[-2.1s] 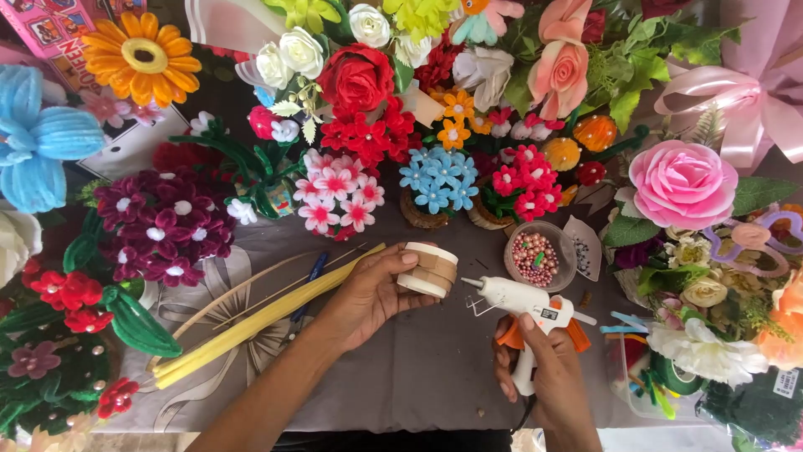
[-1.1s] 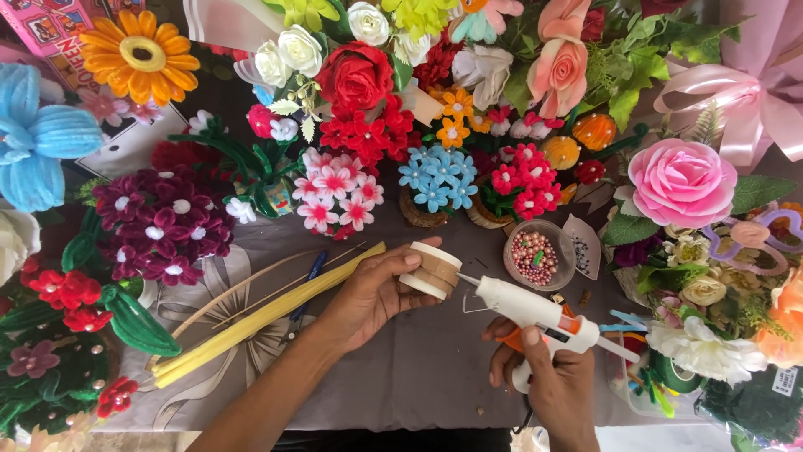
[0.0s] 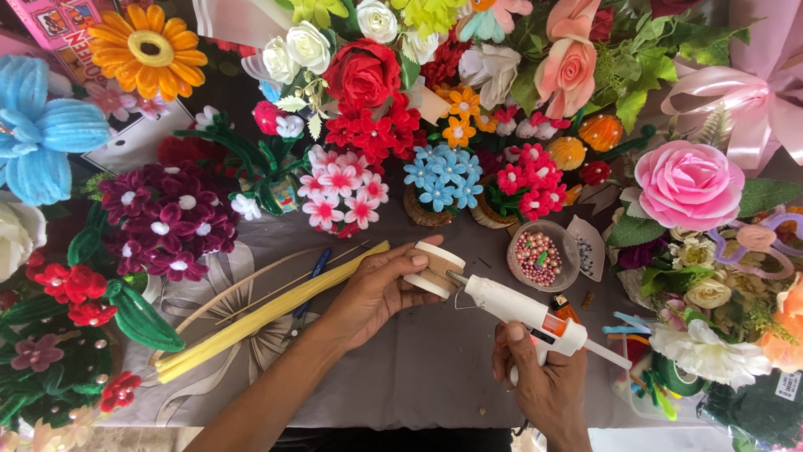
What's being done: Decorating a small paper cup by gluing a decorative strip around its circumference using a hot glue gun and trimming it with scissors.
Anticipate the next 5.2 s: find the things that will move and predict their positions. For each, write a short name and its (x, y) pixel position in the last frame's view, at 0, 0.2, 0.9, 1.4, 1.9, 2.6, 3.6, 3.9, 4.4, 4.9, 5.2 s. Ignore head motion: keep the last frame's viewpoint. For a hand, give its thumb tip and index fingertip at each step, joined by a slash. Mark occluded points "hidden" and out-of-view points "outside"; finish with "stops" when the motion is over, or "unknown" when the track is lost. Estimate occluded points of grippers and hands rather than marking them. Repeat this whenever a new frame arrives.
small white paper cup wrapped in brown strips: (434, 270) (434, 270) (431, 268) (429, 266) (427, 262) (424, 260) (415, 262) (417, 262) (422, 264) (427, 269) (429, 270)
white hot glue gun: (519, 310) (520, 310) (525, 311) (526, 312) (524, 311) (521, 311) (535, 311) (515, 318) (508, 320) (498, 317) (498, 317)
left hand: (423, 260)/(444, 238) (424, 259)/(442, 238) (416, 254)/(442, 237) (410, 251)/(440, 239) (403, 244)/(432, 242) (398, 239)/(433, 243) (387, 242)/(433, 235) (389, 242)/(433, 237) (394, 246)/(437, 239) (404, 250)/(443, 245) (405, 253)/(444, 246)
right hand: (515, 321)/(502, 339) (517, 321)/(504, 343) (520, 324)/(503, 326) (521, 323)/(505, 331) (518, 322)/(502, 329) (516, 324)/(502, 340) (523, 323)/(515, 357) (501, 324)/(506, 364) (491, 331)/(499, 349) (475, 327)/(492, 345) (479, 345)/(519, 320)

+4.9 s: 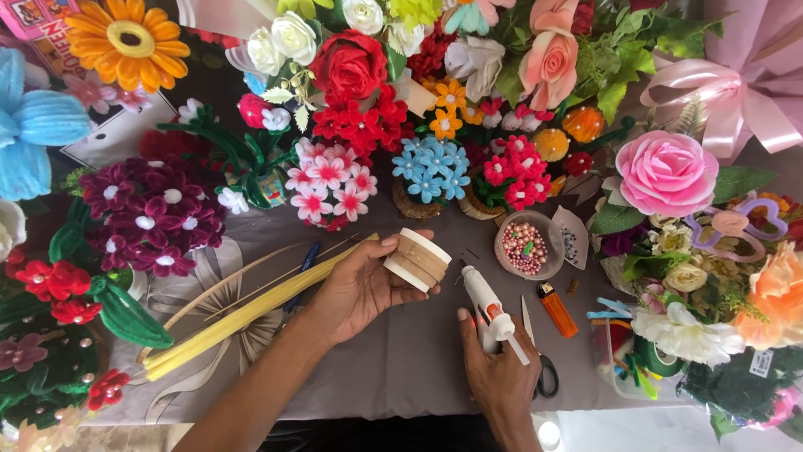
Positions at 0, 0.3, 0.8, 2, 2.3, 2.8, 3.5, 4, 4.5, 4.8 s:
small white paper cup wrapped in brown strips: (417, 260) (419, 261) (424, 255) (420, 257) (421, 259) (420, 258) (418, 256) (420, 258) (412, 257) (306, 297)
left hand: (393, 241)/(431, 236) (394, 244)/(433, 236) (412, 256)/(421, 219) (423, 268)/(419, 222) (424, 266)/(420, 225) (426, 267)/(421, 225) (428, 269)/(421, 224) (428, 269)/(423, 225) (423, 267)/(416, 219) (262, 308)/(332, 244)
right hand: (465, 316)/(482, 333) (468, 333)/(507, 308) (498, 293)/(505, 290) (436, 269)/(436, 220) (437, 268)/(439, 214) (436, 274)/(439, 220) (437, 266)/(434, 217) (433, 274)/(433, 224) (432, 271)/(427, 213) (372, 265)/(363, 261)

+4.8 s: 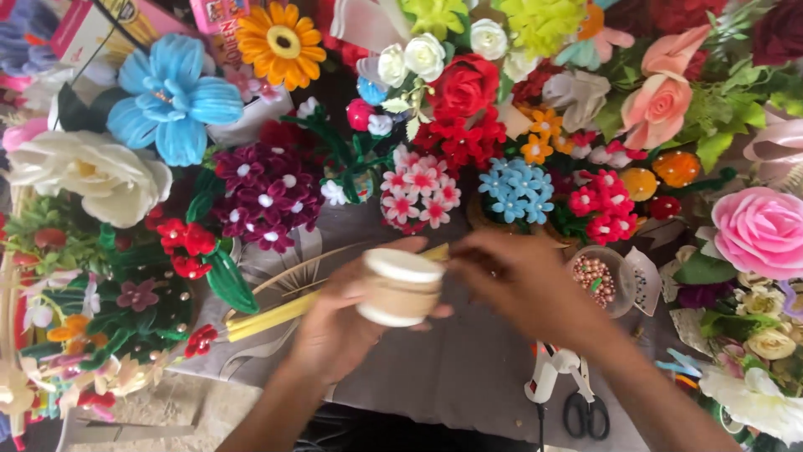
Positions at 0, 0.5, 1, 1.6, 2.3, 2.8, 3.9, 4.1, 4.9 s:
small white paper cup wrapped in brown strips: (400, 288) (279, 311) (276, 326) (346, 333) (430, 319) (427, 313) (430, 287) (468, 269) (487, 217)
long tan decorative strip: (299, 265) (338, 248) (387, 227) (468, 236) (473, 339) (444, 369) (544, 351) (598, 349) (527, 230)
left hand: (369, 289)/(424, 243) (216, 314)/(311, 256) (209, 331)/(316, 267) (300, 325)/(387, 285) (396, 303)/(470, 275) (393, 296)/(466, 278) (421, 283)/(451, 245) (465, 261)/(479, 225) (471, 213)/(487, 182)
right hand: (456, 270)/(446, 264) (347, 271)/(358, 281) (369, 235)/(363, 248) (518, 250)/(520, 251) (493, 398)/(494, 402) (443, 410)/(439, 356) (532, 402)/(522, 362) (588, 388)/(552, 361) (544, 246)/(528, 248)

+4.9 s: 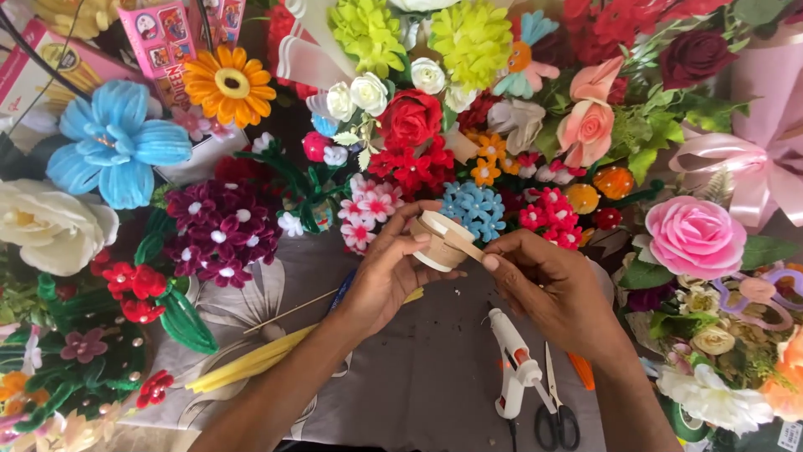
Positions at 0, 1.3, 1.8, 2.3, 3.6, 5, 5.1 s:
small white paper cup wrapped in brown strips: (442, 241) (444, 246) (442, 248) (441, 247) (440, 248) (454, 267) (455, 266)
long tan decorative strip: (474, 252) (464, 265) (461, 266) (462, 260) (459, 259) (498, 274) (499, 275)
left hand: (425, 238)/(439, 208) (443, 255)/(440, 206) (438, 251)/(439, 209) (420, 238)/(444, 215) (418, 240)/(445, 219) (441, 266)/(463, 235) (442, 265)/(464, 233)
right hand: (493, 266)/(479, 269) (480, 281)/(473, 281) (480, 282)/(475, 281) (483, 269)/(480, 276) (475, 267)/(481, 282) (461, 285)/(470, 244) (461, 284)/(468, 242)

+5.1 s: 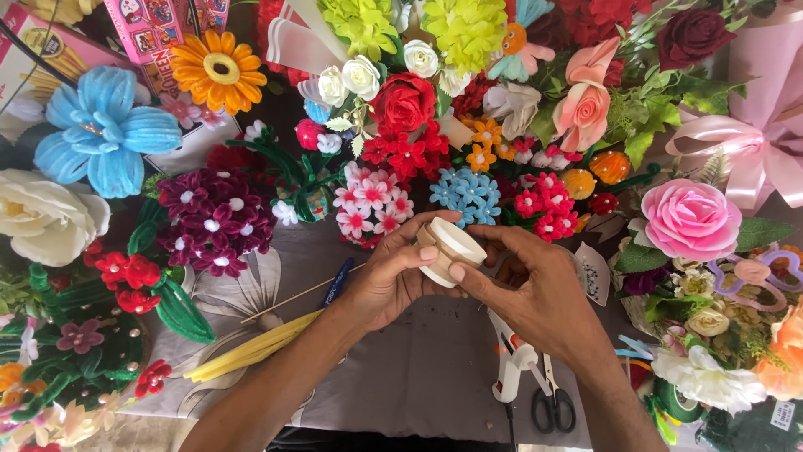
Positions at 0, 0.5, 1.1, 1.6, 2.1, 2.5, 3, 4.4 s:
small white paper cup wrapped in brown strips: (449, 252) (449, 248) (484, 245) (483, 239) (476, 251) (467, 267) (462, 267) (457, 266)
long tan decorative strip: (493, 260) (496, 261) (537, 259) (533, 263) (532, 265) (628, 282) (680, 312) (611, 279)
left hand: (437, 251)/(458, 219) (426, 250)/(459, 213) (420, 255)/(433, 190) (367, 205)/(392, 198) (443, 261)/(407, 202) (457, 283)/(464, 233) (446, 253)/(466, 247) (432, 234)/(464, 253)
right hand: (456, 269)/(463, 228) (455, 263)/(459, 239) (487, 262)/(498, 233) (484, 262)/(510, 225) (479, 271)/(494, 240) (464, 287)/(485, 253) (501, 274)/(515, 241) (492, 355)/(503, 358)

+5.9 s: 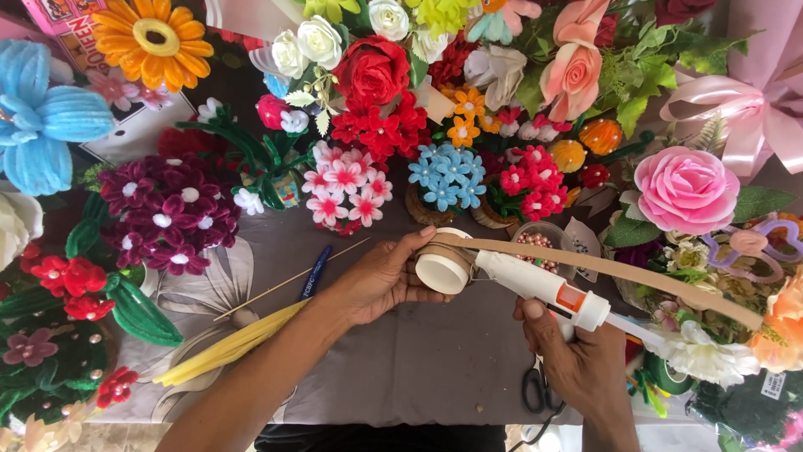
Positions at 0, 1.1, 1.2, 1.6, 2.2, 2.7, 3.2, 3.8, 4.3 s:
long tan decorative strip: (602, 266) (594, 271) (590, 272) (582, 278) (579, 279) stops
left hand: (434, 230)/(456, 253) (434, 230)/(456, 251) (432, 229)/(454, 251) (429, 228)/(451, 242) (427, 228)/(448, 241) stops
right hand: (533, 303)/(520, 320) (535, 303)/(539, 346) (536, 303)/(537, 344) (540, 305)/(547, 353) (544, 309)/(549, 350) (544, 313)/(543, 358) stops

